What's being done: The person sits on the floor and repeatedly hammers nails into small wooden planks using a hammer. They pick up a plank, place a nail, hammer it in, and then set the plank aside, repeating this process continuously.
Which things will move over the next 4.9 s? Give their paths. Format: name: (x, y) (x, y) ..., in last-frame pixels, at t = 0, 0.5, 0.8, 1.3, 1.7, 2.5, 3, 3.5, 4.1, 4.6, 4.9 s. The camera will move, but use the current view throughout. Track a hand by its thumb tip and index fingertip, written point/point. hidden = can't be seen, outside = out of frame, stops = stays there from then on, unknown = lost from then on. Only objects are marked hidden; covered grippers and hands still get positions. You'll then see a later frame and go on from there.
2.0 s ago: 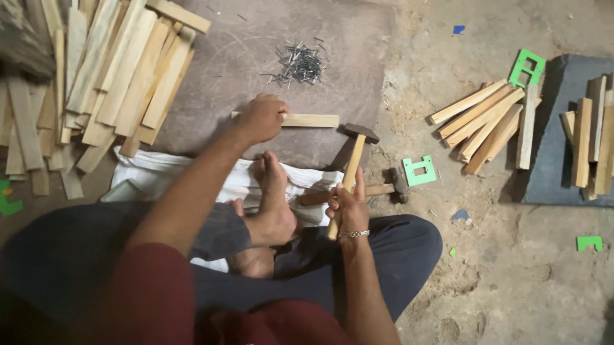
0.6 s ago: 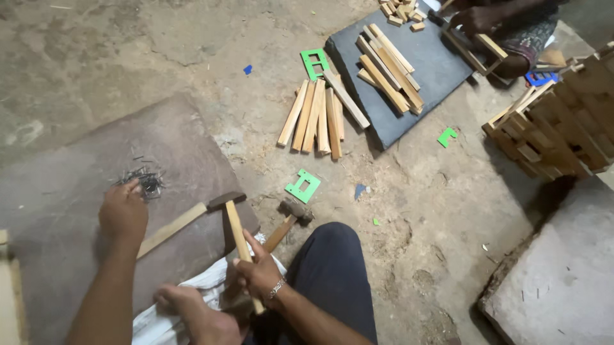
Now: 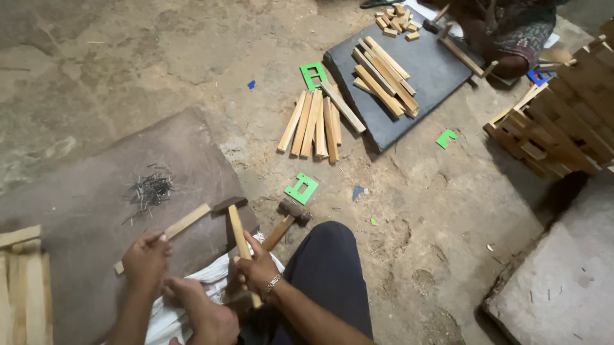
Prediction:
hammer with light wooden handle: (241, 244) (244, 246) (241, 241) (249, 233) (255, 217) (246, 250) (241, 256) (241, 246) (250, 239) (245, 251) (240, 263)
pale wooden plank: (165, 238) (165, 238) (165, 238) (165, 238) (165, 238) (165, 238) (165, 238) (165, 238) (134, 252) (126, 243) (126, 245)
left hand: (163, 240)/(162, 237) (160, 252)/(160, 252) (171, 266)/(168, 265) (179, 259)/(177, 259) (239, 269)/(242, 264) (313, 344)/(311, 340) (307, 307)/(306, 313) (288, 180)/(277, 172) (153, 258)/(143, 249) (135, 237)/(129, 232) (124, 224)/(122, 226)
right hand: (235, 261)/(243, 231) (239, 262)/(247, 232) (236, 258)/(245, 233) (256, 233)/(245, 242) (296, 205)/(264, 204) (242, 261)/(239, 256) (238, 273)/(237, 268) (245, 270)/(241, 265) (244, 248)/(243, 247) (236, 260)/(237, 257) (231, 277)/(230, 271)

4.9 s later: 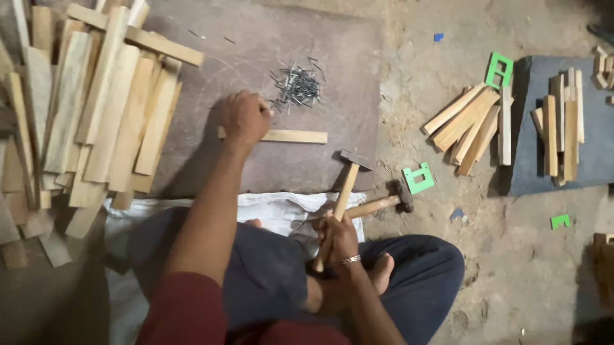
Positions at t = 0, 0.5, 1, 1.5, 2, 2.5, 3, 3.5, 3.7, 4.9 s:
hammer with light wooden handle: (341, 206) (338, 208) (338, 205) (334, 206) (330, 211) (332, 204) (325, 186) (331, 210) stops
left hand: (263, 107)/(261, 107) (264, 111)/(260, 104) (272, 108)/(273, 105) (324, 135)/(330, 127) (241, 88)/(241, 85) (249, 103)/(248, 99) (285, 150)/(288, 145) (284, 163)/(286, 160) (286, 163)/(288, 162) (301, 136)/(303, 131)
right hand: (328, 213)/(328, 206) (324, 216)/(324, 212) (327, 212)/(324, 213) (327, 213)/(325, 212) (318, 216)/(319, 212) (320, 211)/(322, 207) (312, 205)/(324, 188) (319, 220)/(322, 205) (319, 219)/(320, 206) (327, 216)/(325, 202)

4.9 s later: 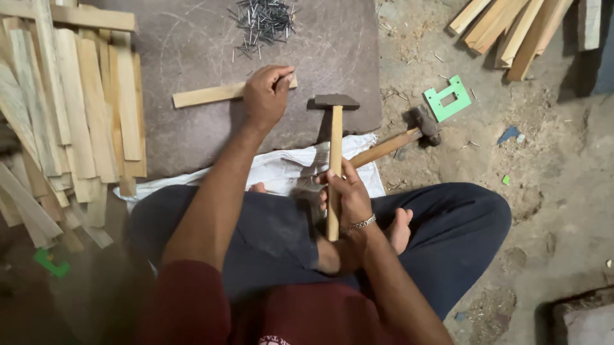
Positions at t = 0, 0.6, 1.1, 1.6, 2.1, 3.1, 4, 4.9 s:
hammer with light wooden handle: (335, 161) (331, 113) (357, 121) (334, 148) (342, 157) (339, 153) (344, 154) (353, 105)
pale wooden plank: (234, 91) (226, 92) (232, 95) (232, 96) (278, 64) (254, 84) (251, 82) (249, 79)
left hand: (289, 77)/(290, 70) (292, 83)/(281, 56) (284, 89)/(265, 47) (285, 88)/(283, 61) (277, 41)/(251, 10) (236, 56)/(232, 58) (306, 71)/(306, 65) (309, 75)/(304, 52)
right hand: (330, 172)/(331, 154) (326, 162)/(340, 130) (334, 163)/(355, 146) (326, 173)/(344, 141) (332, 169)/(353, 141) (328, 169)/(351, 139) (332, 164)/(354, 137) (342, 157)/(359, 127)

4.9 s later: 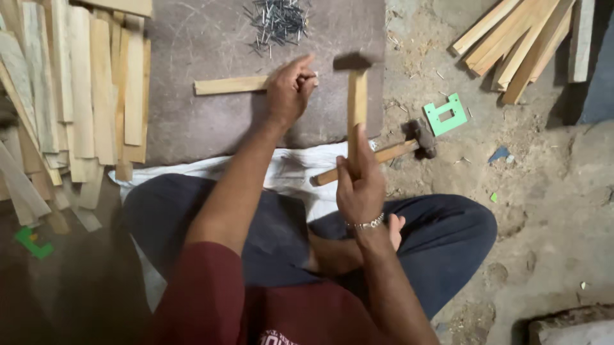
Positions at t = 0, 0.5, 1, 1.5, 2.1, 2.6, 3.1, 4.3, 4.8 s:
hammer with light wooden handle: (357, 115) (370, 99) (347, 149) (334, 171) (340, 158) (335, 166) (336, 164) (340, 160) (341, 161)
pale wooden plank: (255, 83) (258, 90) (254, 88) (290, 62) (530, 33) stops
yellowish wooden plank: hidden hidden hidden hidden hidden hidden (97, 85) (252, 99) (252, 99)
left hand: (314, 83)/(310, 62) (309, 85)/(297, 46) (297, 80)/(299, 51) (291, 76)/(286, 66) (330, 100)/(323, 83) (143, 93)/(115, 81) (114, 86)/(106, 82) (283, 34)/(289, 16) (286, 29)/(286, 28)
right hand: (343, 164)/(362, 137) (349, 154)/(367, 133) (333, 180)/(351, 154) (323, 181)/(345, 155) (329, 173)/(345, 154) (325, 177)/(345, 151) (327, 175)/(348, 148) (327, 170)/(352, 147) (328, 170)/(353, 146)

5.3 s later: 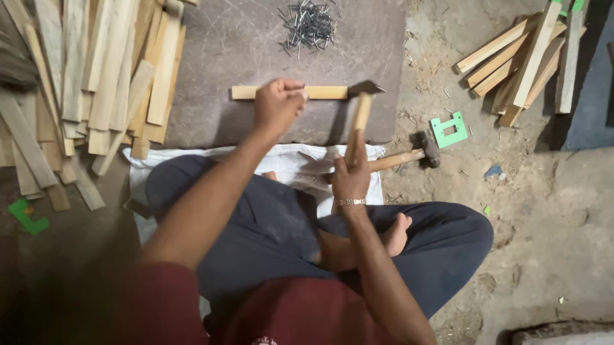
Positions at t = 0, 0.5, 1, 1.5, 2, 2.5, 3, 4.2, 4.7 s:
hammer with light wooden handle: (356, 136) (352, 163) (353, 161) (354, 158) (346, 115) (344, 122) (352, 160) stops
yellowish wooden plank: (290, 92) (290, 92) (282, 84) (275, 86) (266, 86) (265, 90) (339, 63) (287, 83) (287, 83)
left hand: (304, 95)/(302, 88) (309, 93)/(310, 88) (321, 80)/(323, 75) (324, 88)/(329, 79) (321, 89)/(314, 52) (313, 90)/(309, 55) (337, 65)/(335, 47) (281, 39)/(275, 38) (277, 31)/(275, 34)
right hand: (338, 158)/(363, 131) (339, 175)/(363, 151) (341, 173)/(364, 151) (341, 169)/(364, 143) (339, 151)/(348, 117) (331, 158)/(347, 131) (340, 167)/(364, 145) (339, 172)/(366, 149) (338, 172)/(365, 148)

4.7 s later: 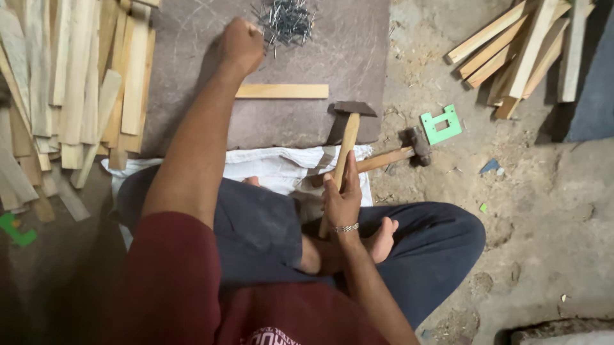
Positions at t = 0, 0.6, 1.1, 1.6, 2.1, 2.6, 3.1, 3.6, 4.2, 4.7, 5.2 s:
hammer with light wooden handle: (342, 163) (336, 138) (342, 167) (342, 168) (359, 106) (378, 96) (338, 167) (332, 165) (338, 164) (334, 170) (332, 159)
yellowish wooden plank: (270, 91) (270, 91) (272, 82) (276, 82) (263, 83) (264, 80) (272, 79) (377, 59) (558, 95) stops
left hand: (258, 30)/(256, 33) (284, 110)/(286, 97) (323, 65)/(328, 57) (321, 70)/(327, 62) (317, 74)/(314, 39) (309, 74)/(303, 30) (307, 66)/(311, 36) (359, 55)/(355, 39) (289, 94)/(288, 74) (168, 17)/outside outside
right hand: (327, 178)/(354, 152) (322, 161)/(342, 132) (327, 182)/(352, 154) (327, 184)/(351, 156) (340, 150)/(360, 121) (347, 135)/(371, 112) (324, 177)/(350, 154) (320, 172)/(329, 159) (325, 168)/(321, 162) (321, 170)/(316, 164) (319, 164)/(316, 159)

